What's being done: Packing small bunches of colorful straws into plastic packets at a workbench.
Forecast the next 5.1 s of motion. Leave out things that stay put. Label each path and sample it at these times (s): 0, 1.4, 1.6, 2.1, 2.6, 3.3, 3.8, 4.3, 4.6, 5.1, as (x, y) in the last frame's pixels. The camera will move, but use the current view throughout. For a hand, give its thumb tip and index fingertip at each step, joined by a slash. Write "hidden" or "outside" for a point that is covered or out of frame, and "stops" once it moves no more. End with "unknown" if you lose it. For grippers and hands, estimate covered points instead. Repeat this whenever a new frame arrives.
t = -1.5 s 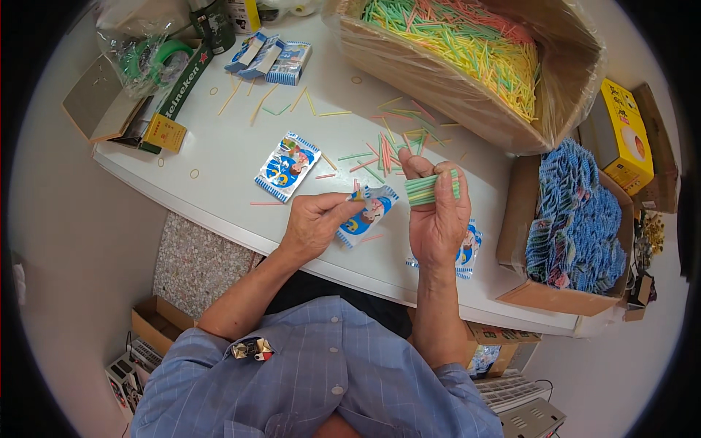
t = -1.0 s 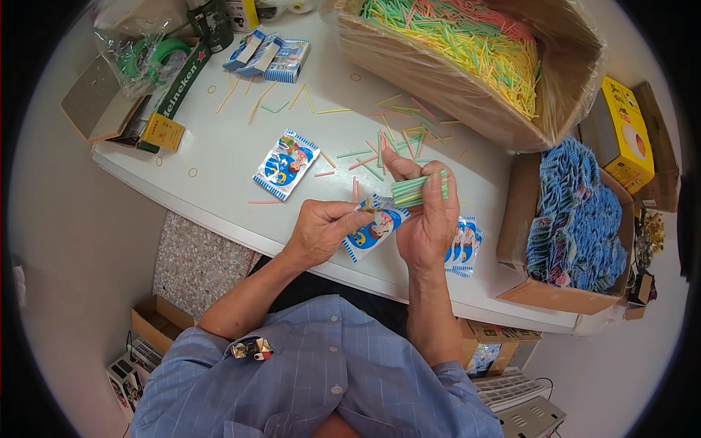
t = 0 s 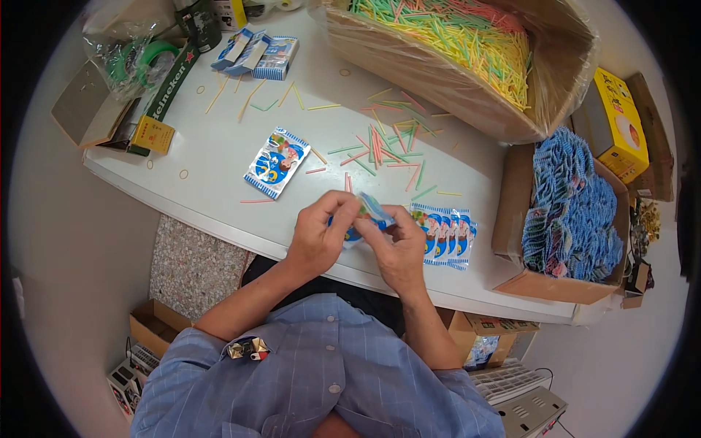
blue and white printed packet: (364, 219) (409, 233) stops
blue and white printed packet: (277, 162) (281, 160) (277, 157) (263, 128) (311, 80) (304, 123) (353, 124) (347, 135) (322, 134) (339, 156)
bunch of mostly pink straws: hidden hidden hidden outside (507, 34) (418, 120) (392, 163) (402, 174) (389, 176) (390, 177)
left hand: (354, 206)/(356, 199) (262, 161)/(259, 148) (258, 158)/(256, 147) (245, 142)/(244, 132) (284, 83)/(306, 82) (278, 124)/(301, 121) (338, 129)/(362, 120) (325, 135)/(343, 135) (303, 125)/(319, 125) (335, 144)/(341, 144)
right hand: (360, 229)/(371, 208) (457, 2)/outside outside outside (518, 19)/(508, 18) (414, 122)/(411, 127) (401, 142)/(395, 141) (397, 167)/(393, 161) (377, 174)/(377, 169) (382, 172)/(379, 168)

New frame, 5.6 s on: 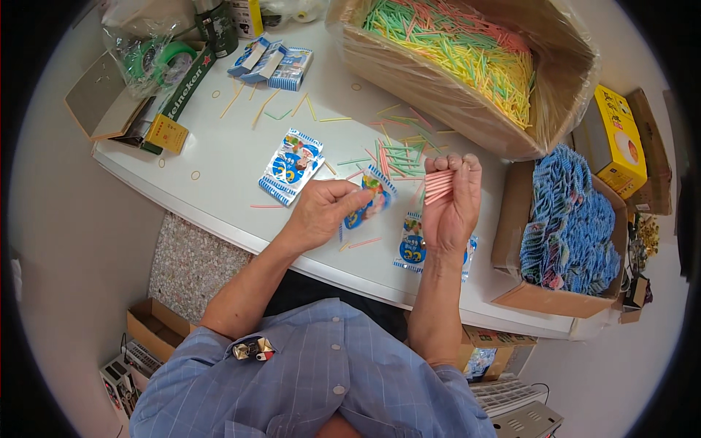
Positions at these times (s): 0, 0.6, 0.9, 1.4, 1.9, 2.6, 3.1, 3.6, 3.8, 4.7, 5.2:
blue and white printed packet: (369, 199) (371, 213) (380, 230) (382, 228) (371, 214) (414, 244) (407, 245) stops
bunch of mostly pink straws: (439, 186) (433, 191) (443, 192) (422, 204) hidden hidden hidden hidden hidden hidden hidden
bunch of green and pink straws: hidden hidden hidden hidden hidden hidden hidden hidden hidden (451, 61) (411, 152)
left hand: (367, 197)/(370, 205) (367, 202)/(373, 203) (374, 216)/(381, 221) (376, 216)/(385, 219) (365, 203)/(369, 193) (292, 162)/(275, 155) (284, 160)/(280, 155) (281, 169)/(279, 154) (279, 168)/(273, 147) (463, 30)/(439, 15) (419, 119)/(423, 118)
right hand: (465, 169)/(467, 157) (461, 174)/(460, 163) (466, 183)/(471, 169) (438, 196)/(439, 181) (416, 202)/(401, 170) (432, 233)/(441, 240) (486, 26)/(492, 24) (456, 19)/(455, 19) (452, 17)/(450, 13) (451, 53)/(436, 71) (410, 133)/(392, 153)

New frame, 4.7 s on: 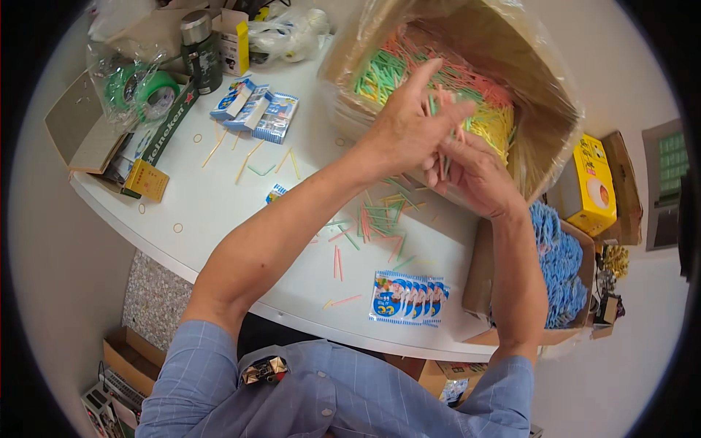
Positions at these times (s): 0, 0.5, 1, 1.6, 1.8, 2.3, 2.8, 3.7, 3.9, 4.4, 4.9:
blue and white printed packet: (276, 194) (276, 194) (276, 194) (276, 194) (276, 194) (276, 194) (284, 249) (292, 275) (330, 291) (356, 312) (372, 326)
bunch of green and pink straws: (444, 137) (393, 216) (408, 212) (366, 256) (359, 268) (368, 268) (364, 264) (397, 265) (406, 266) (422, 264) (410, 271)
left hand: (462, 109)/(436, 80) (403, 185)/(404, 179) (389, 175)/(381, 155) (385, 229)/(389, 236) (382, 242)/(385, 250) (272, 203)/(242, 179) (275, 205)/(267, 208) (271, 201)/(277, 203) (310, 237)/(310, 244) (337, 268)/(336, 275) (352, 292)/(355, 292)
right hand: (445, 130)/(427, 145) (393, 199)/(374, 216) (408, 199)/(392, 204) (359, 242)/(345, 249) (357, 247)/(338, 248) (357, 265)/(354, 260) (357, 264)/(353, 257) (418, 244)/(406, 246) (429, 246)/(415, 248) (444, 249)/(431, 249) (434, 259)/(416, 251)

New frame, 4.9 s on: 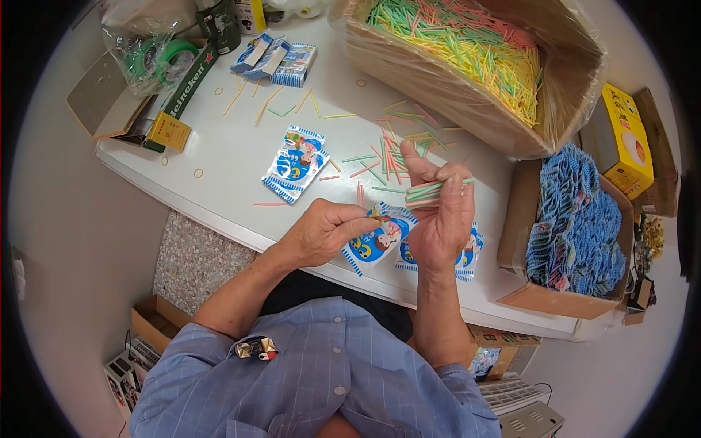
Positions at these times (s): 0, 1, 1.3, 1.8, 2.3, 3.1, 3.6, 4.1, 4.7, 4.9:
blue and white printed packet: (377, 238) (373, 236) (375, 236) (374, 231) (386, 231) (422, 239) hidden hidden hidden hidden
bunch of green and pink straws: (432, 194) (414, 202) (414, 205) hidden hidden hidden hidden hidden hidden hidden
stack of filled blue packets: (467, 252) (467, 252) (467, 252) (467, 252) (467, 252) (447, 248) (452, 255) (456, 258) (452, 266) (458, 269)
left hand: (372, 226)/(377, 230) (373, 222)/(381, 222) (375, 224)/(382, 225) (375, 220)/(383, 219) (374, 220)/(378, 220) (418, 245)/(409, 229) (424, 263)/(429, 220) (429, 265)/(443, 236) (431, 274)/(457, 238) (435, 273)/(461, 241)
right hand: (458, 179)/(438, 171) (435, 183)/(418, 183) (435, 188)/(417, 182) (422, 185)/(382, 181) (388, 229)/(391, 222) (442, 225)/(463, 236) (451, 259)/(470, 245) (445, 271)/(462, 246) (446, 280)/(462, 254) (451, 284)/(466, 261)

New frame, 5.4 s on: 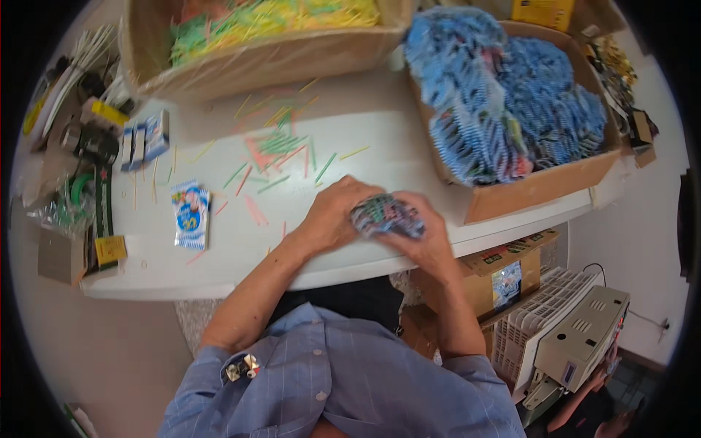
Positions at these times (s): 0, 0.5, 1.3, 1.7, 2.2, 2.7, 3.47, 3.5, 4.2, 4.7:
stack of filled blue packets: (387, 217) (488, 157) (470, 75) (454, 51) (454, 51) (454, 51) hidden hidden hidden hidden
left hand: (369, 228)/(380, 195) (468, 163)/(484, 130) (463, 63)/(490, 56) (491, 53)/(484, 12) (486, 86)/(447, 32) (489, 159)/(461, 93) (193, 204)/(182, 211) (195, 204)/(186, 214) (188, 228)/(184, 221) (175, 228)/(172, 222)
right hand: (386, 236)/(395, 199) (500, 187)/(525, 156) (487, 98)/(502, 80) (526, 78)/(521, 69) (486, 32)/(470, 30) (547, 46)/(530, 34) (330, 200)/(326, 189) (322, 201)/(318, 189) outside (231, 5)/(237, 1)

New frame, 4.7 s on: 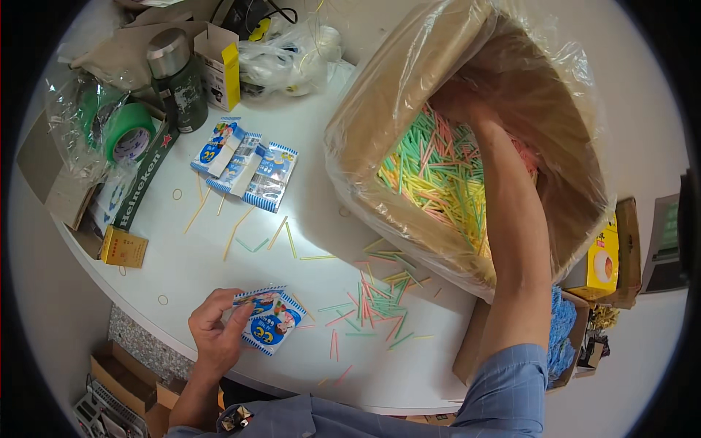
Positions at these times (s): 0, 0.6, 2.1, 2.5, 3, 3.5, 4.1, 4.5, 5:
blue and white printed packet: (261, 304) (246, 284) (360, 338) (370, 366) (372, 374) (373, 377) (366, 368) (364, 365) (360, 363)
bunch of green and pink straws: hidden (525, 155) (414, 354) (433, 346) (434, 357) (416, 376) (383, 352) (374, 350) (364, 352)
left hand: (246, 309)/(246, 299) (232, 283)/(237, 275) (360, 328)/(358, 330) (370, 361)/(366, 362) (373, 372)/(370, 371) (374, 375)/(373, 375) (370, 370)/(373, 358) (365, 366)/(368, 351) (356, 368)/(362, 349)
right hand: (430, 96)/(433, 94) (525, 145)/(507, 149) (425, 347)/(420, 342) (456, 335)/(451, 337) (460, 347)/(453, 350) (443, 369)/(432, 361) (400, 362)/(394, 341) (393, 360)/(391, 344) (404, 368)/(403, 361)

